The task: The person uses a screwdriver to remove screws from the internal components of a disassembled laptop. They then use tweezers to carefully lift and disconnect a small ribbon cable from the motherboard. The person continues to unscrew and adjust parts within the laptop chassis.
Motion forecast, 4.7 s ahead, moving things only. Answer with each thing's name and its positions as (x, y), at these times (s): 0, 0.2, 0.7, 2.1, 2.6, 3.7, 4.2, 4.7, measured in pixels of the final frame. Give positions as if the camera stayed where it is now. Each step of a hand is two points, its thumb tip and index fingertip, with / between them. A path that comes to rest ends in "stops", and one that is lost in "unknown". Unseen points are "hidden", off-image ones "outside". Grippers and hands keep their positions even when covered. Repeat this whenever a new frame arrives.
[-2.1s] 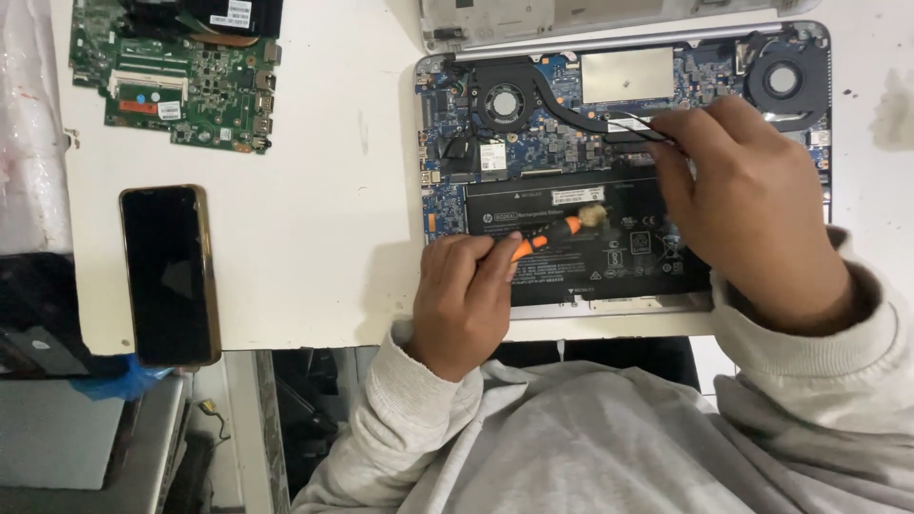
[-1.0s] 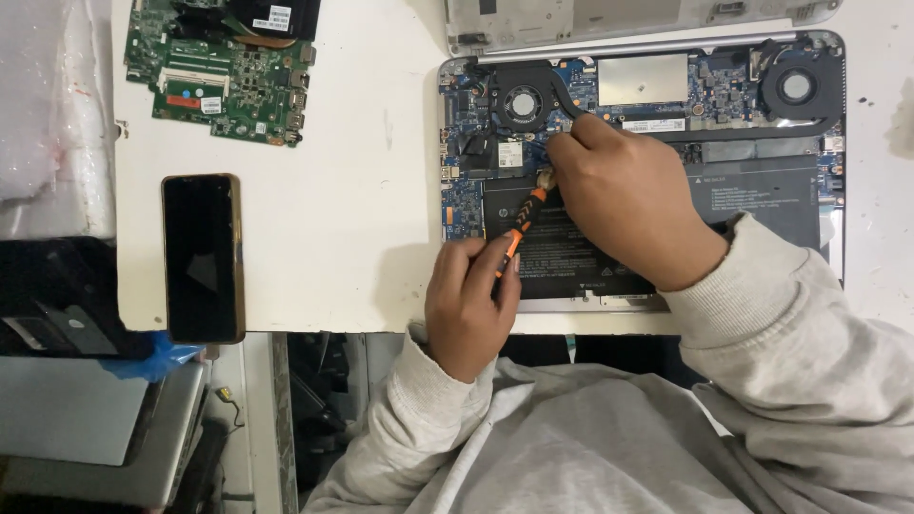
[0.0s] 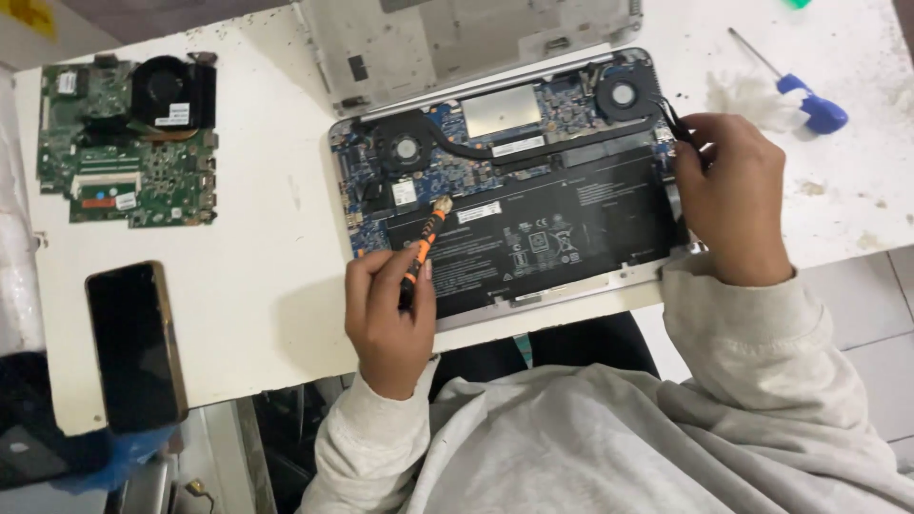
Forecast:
orange and black screwdriver: (424, 248) (445, 240) (465, 241) (759, 50) (720, 80) (682, 85) (692, 69) (696, 74)
black curved tweezers: (677, 126) (657, 132) (694, 130) (693, 149) stops
left hand: (420, 263)/(413, 246) (439, 256)/(435, 237) (459, 261)/(457, 243) (574, 252)/(580, 224) (576, 260)/(567, 220) (571, 257)/(565, 221) stops
right hand: (686, 148)/(684, 125) (662, 157)/(664, 132) (693, 148)/(701, 126) (723, 55)/(731, 57) (655, 92)/(678, 81) (614, 100)/(650, 93) (635, 107)/(654, 75) (627, 94)/(646, 80)

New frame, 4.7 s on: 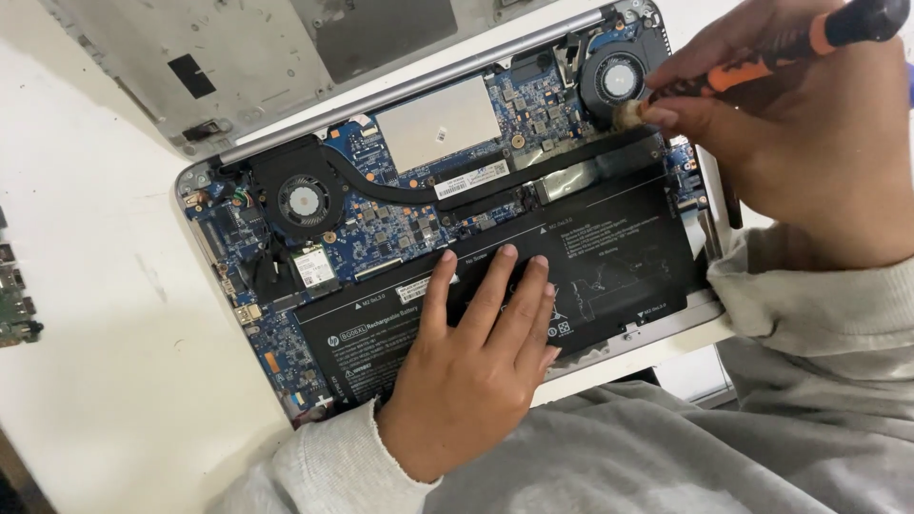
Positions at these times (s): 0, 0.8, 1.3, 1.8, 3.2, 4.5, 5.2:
orange and black screwdriver: (750, 67) (733, 55) (730, 59) (748, 69) (736, 57) (746, 58) (750, 64)
right hand: (633, 96)/(664, 74) (623, 79)/(671, 87) (641, 100)/(653, 84) (648, 77)/(675, 99) (711, 75)/(723, 44) (717, 51)/(745, 39) (719, 74)/(725, 67)

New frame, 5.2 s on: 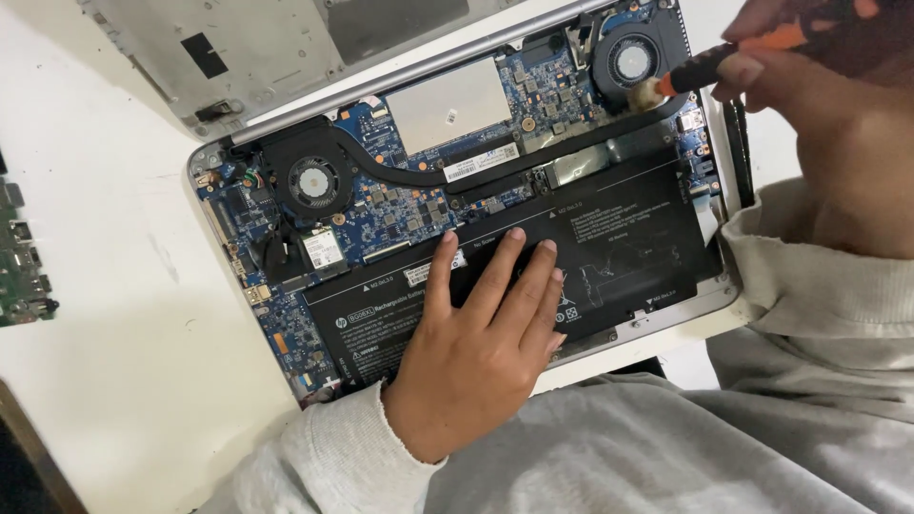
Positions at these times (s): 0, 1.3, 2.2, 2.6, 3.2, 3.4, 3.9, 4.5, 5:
orange and black screwdriver: (764, 46) (800, 61) (700, 268) (677, 263) (696, 273) (764, 249) outside (821, 1) (801, 23)
left hand: (564, 328)/(558, 278) (548, 312)/(542, 271) (548, 341)/(560, 332) (536, 327)/(561, 306) (516, 319)/(558, 282) (507, 309)/(538, 267) (551, 306)/(552, 270) (550, 305)/(549, 263) (551, 307)/(549, 262)
right hand: (732, 56)/(738, 48) (828, 42)/(851, 2) (725, 267)/(732, 240) (694, 256)/(702, 235) (711, 271)/(730, 244) (798, 248)/(821, 215) outside outside/(786, 43) (733, 7)/(768, 42)

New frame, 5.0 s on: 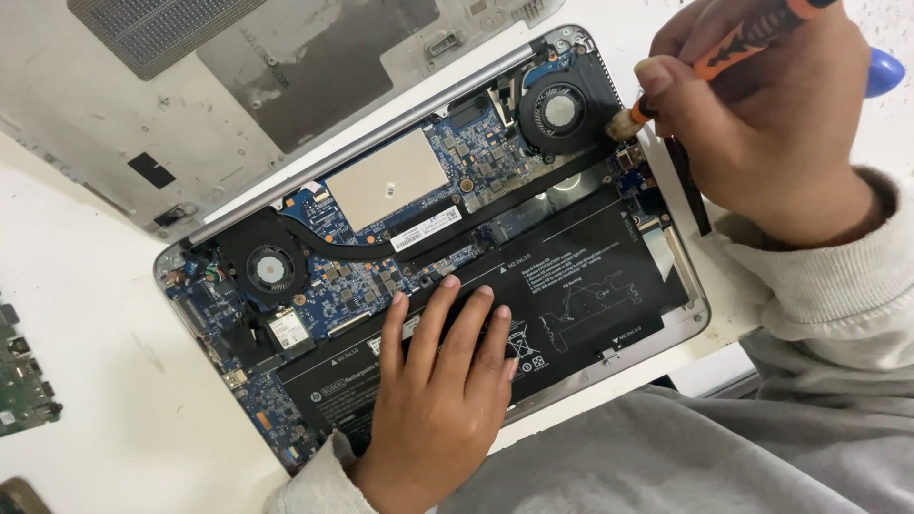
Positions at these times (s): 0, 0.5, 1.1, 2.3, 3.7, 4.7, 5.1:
orange and black screwdriver: (721, 57) (721, 56) (736, 64) (733, 69) (750, 60) (764, 39) (757, 60)
right hand: (652, 48)/(692, 79) (647, 50)/(692, 83) (654, 51)/(702, 62) (666, 83)/(702, 76) (692, 85)/(825, 25) (748, 43)/outside (726, 69)/(814, 11)

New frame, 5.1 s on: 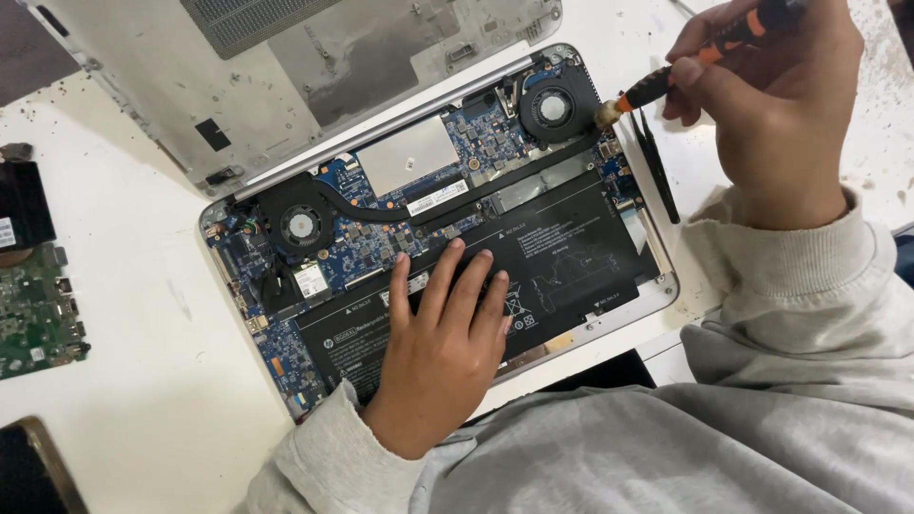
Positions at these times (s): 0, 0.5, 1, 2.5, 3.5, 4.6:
orange and black screwdriver: (700, 60) (700, 66) (681, 75) (691, 63) (687, 83) (705, 75)
right hand: (679, 68)/(735, 23) (671, 75)/(729, 34) (652, 92)/(663, 67) (655, 79)/(712, 36) (662, 87)/(703, 59) (699, 65)/(753, 38)

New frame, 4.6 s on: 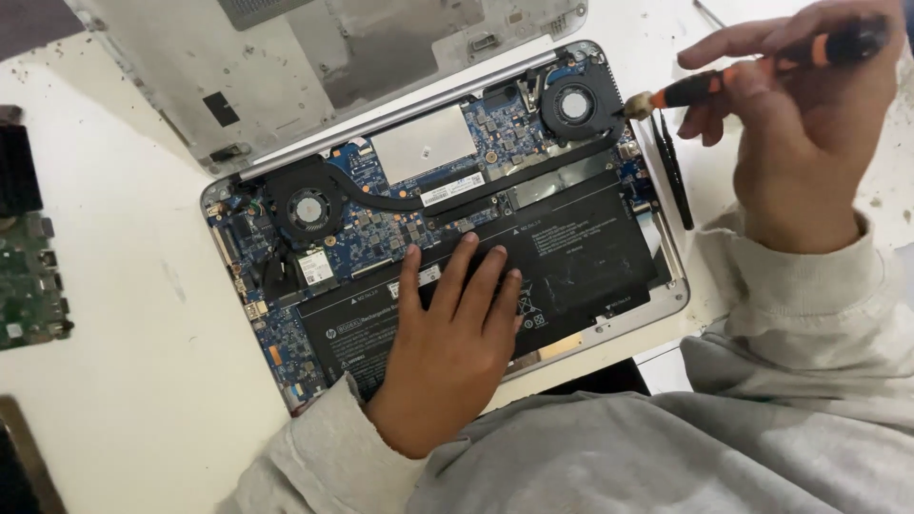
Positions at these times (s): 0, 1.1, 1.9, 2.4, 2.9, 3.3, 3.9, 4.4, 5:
orange and black screwdriver: (743, 77) (735, 105) (721, 66) (724, 61) (729, 66) (730, 49) (733, 65) (733, 67) (726, 71)
right hand: (736, 67)/(798, 42) (655, 89)/(692, 98) (654, 109)/(701, 40) (678, 97)/(712, 51) (685, 96)/(725, 47) (696, 78)/(730, 38) (688, 90)/(737, 52) (685, 91)/(734, 57) (680, 94)/(717, 61)

